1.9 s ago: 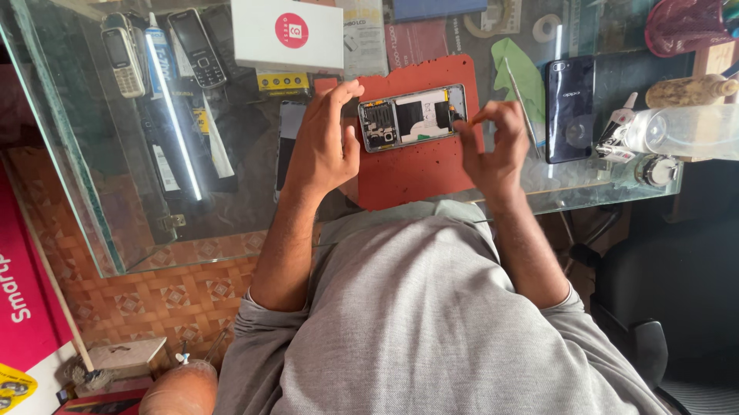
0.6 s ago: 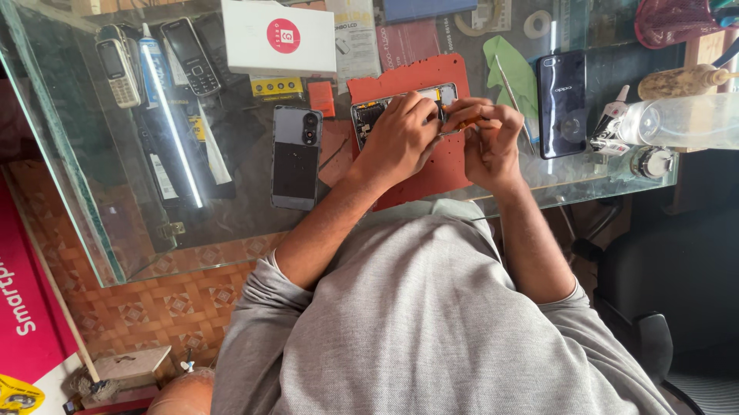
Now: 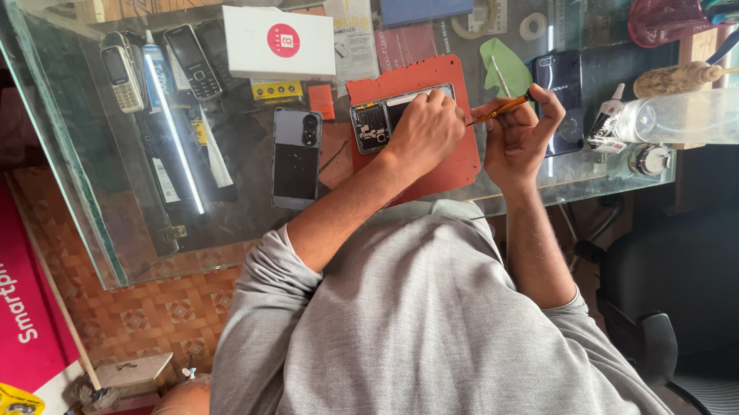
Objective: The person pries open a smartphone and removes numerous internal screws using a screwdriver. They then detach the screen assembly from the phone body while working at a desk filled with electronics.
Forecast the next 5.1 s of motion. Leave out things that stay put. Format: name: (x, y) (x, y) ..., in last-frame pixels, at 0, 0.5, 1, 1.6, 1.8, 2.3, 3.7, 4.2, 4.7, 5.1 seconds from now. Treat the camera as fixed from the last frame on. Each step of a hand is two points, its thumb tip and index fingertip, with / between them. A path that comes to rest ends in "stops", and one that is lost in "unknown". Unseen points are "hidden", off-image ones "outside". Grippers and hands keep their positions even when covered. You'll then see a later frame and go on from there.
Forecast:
orange precision screwdriver: (501, 110) (487, 112) (463, 119) (466, 119) (473, 112) (495, 111) (491, 114) (475, 118) (473, 120) (508, 105)
left hand: (451, 120)/(445, 121) (406, 116)/(400, 110) (294, 151)/(293, 139) (416, 139)/(423, 122) (435, 140)/(439, 124) (455, 125)/(455, 121) (432, 136)/(428, 103) (436, 138)/(430, 104) (434, 136)/(428, 105) (454, 120)/(449, 119)
right hand: (490, 116)/(531, 88) (476, 123)/(510, 94) (465, 130)/(476, 113) (468, 127)/(488, 104) (468, 120)/(492, 98) (488, 119)/(526, 91) (478, 125)/(517, 108) (462, 120)/(491, 101) (464, 132)/(492, 110) (497, 113)/(538, 93)

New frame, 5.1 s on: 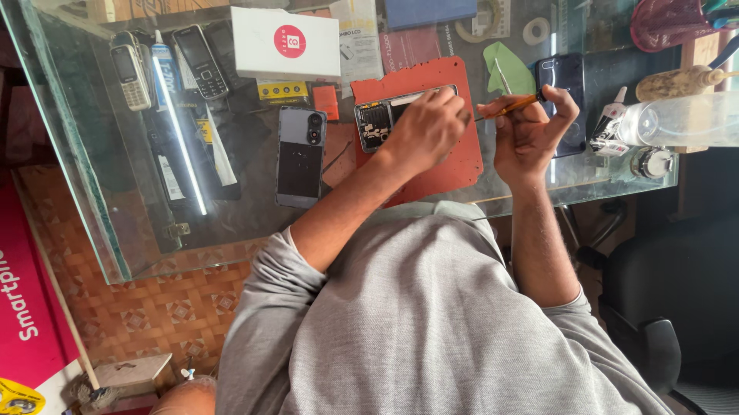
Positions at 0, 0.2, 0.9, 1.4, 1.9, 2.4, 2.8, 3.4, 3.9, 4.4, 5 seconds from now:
orange precision screwdriver: (512, 106) (515, 109) (487, 104) (474, 106) (478, 107) (479, 107) (470, 109) (464, 112) (461, 116) (469, 116) (456, 117)
left hand: (458, 121)/(453, 120) (453, 125)/(451, 122) (363, 134)/(353, 124) (286, 159)/(277, 149) (283, 161)/(281, 147) (338, 156)/(343, 141) (391, 156)/(387, 131) (439, 148)/(440, 122) (438, 146)/(435, 126) (437, 150)/(432, 129) (435, 145)/(428, 126)
right hand: (501, 113)/(541, 94) (502, 115)/(544, 91) (474, 115)/(512, 89) (464, 115)/(495, 92) (468, 116)/(495, 94) (468, 116)/(499, 95) (453, 114)/(483, 98) (463, 118)/(476, 98) (450, 129)/(475, 104) (457, 117)/(481, 91) (444, 126)/(469, 100)

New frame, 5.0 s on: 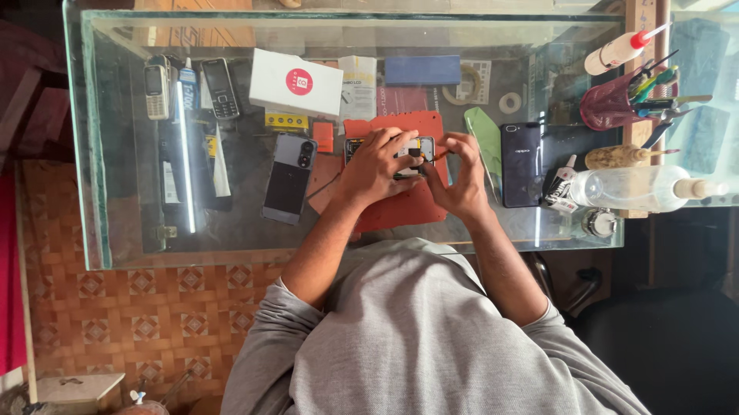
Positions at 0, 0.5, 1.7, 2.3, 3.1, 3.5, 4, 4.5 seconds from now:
orange precision screwdriver: (440, 156) (445, 154) (452, 136) (443, 137) (429, 143) (437, 135) (446, 133) (411, 201)
left hand: (421, 179)/(415, 162) (418, 170)/(416, 163) (326, 152)/(317, 142) (274, 174)/(264, 170) (344, 175)/(335, 163) (416, 177)/(416, 146) (422, 176)/(418, 147) (414, 172)/(415, 148)
right hand: (429, 163)/(452, 141) (440, 158)/(456, 133) (441, 155)/(478, 120) (433, 147)/(461, 125) (426, 144)/(435, 127) (436, 138)/(443, 115) (439, 141)/(453, 114) (437, 171)/(422, 151)

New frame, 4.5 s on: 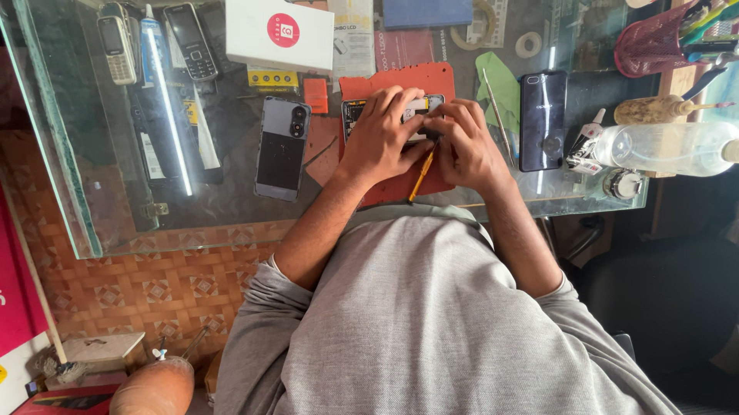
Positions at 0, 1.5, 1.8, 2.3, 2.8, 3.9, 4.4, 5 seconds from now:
orange precision screwdriver: (421, 174) (466, 102) (458, 105) (462, 100) (471, 99) (458, 103) (447, 106) (428, 112)
left hand: (424, 142)/(425, 114) (436, 140)/(427, 108) (437, 141)/(427, 106) (433, 141)/(424, 111) (428, 124)/(426, 118) (273, 136)/(259, 135) (275, 146)/(273, 141) (396, 143)/(392, 123)
right hand: (449, 139)/(433, 119) (453, 114)/(493, 86) (451, 111)/(478, 88) (446, 111)/(474, 79) (460, 112)/(494, 79) (447, 111)/(480, 89) (439, 105)/(459, 87) (437, 111)/(439, 105)

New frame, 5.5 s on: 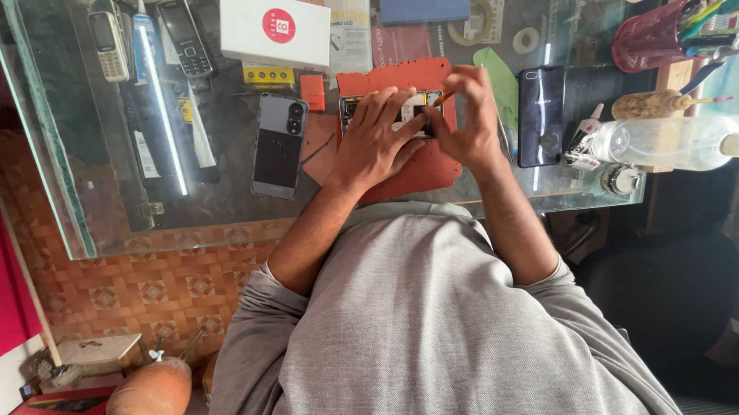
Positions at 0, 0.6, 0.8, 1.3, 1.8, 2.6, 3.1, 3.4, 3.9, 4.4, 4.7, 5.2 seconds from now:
orange precision screwdriver: (441, 98) (440, 99) (439, 97) (455, 87) (440, 98) (482, 77) (457, 89) (459, 82) (467, 77) (453, 84) stops
left hand: (422, 143)/(420, 115) (421, 142)/(418, 118) (421, 141)/(419, 117) (422, 141)/(420, 119) (422, 143)/(419, 118) (424, 99)/(418, 92) (369, 105)/(365, 105) (283, 132)/(276, 128) (269, 146)/(267, 131) (317, 136)/(310, 123) (412, 155)/(402, 120) (415, 146)/(408, 120)
right hand: (436, 104)/(448, 80) (442, 107)/(449, 82) (442, 97)/(453, 67) (441, 100)/(460, 65) (445, 110)/(454, 73) (465, 91)/(511, 58) (457, 91)/(480, 67) (451, 89)/(477, 65) (449, 82)/(484, 52) (444, 93)/(467, 69) (448, 87)/(475, 66) (452, 95)/(469, 65)

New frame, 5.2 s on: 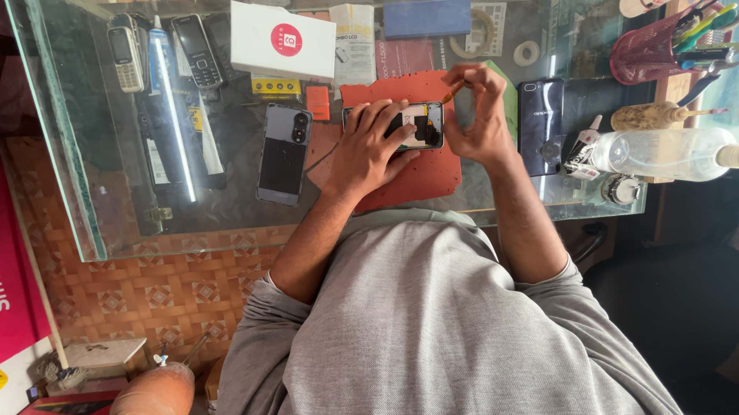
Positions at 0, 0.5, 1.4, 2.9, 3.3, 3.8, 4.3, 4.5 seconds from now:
orange precision screwdriver: (451, 93) (429, 149) (497, 121) (466, 100) (458, 96) (452, 98) (444, 93) (447, 91)
left hand: (417, 154)/(410, 129) (415, 147)/(409, 129) (435, 94)/(435, 93) (350, 146)/(331, 129) (383, 164)/(371, 114) (382, 159)/(369, 114) (428, 162)/(427, 119) (429, 162)/(430, 120)
right hand: (452, 105)/(468, 77) (453, 133)/(442, 104) (493, 136)/(505, 121) (461, 99)/(486, 88) (455, 97)/(479, 85) (435, 98)/(458, 76) (440, 105)/(459, 78) (443, 100)/(460, 73)

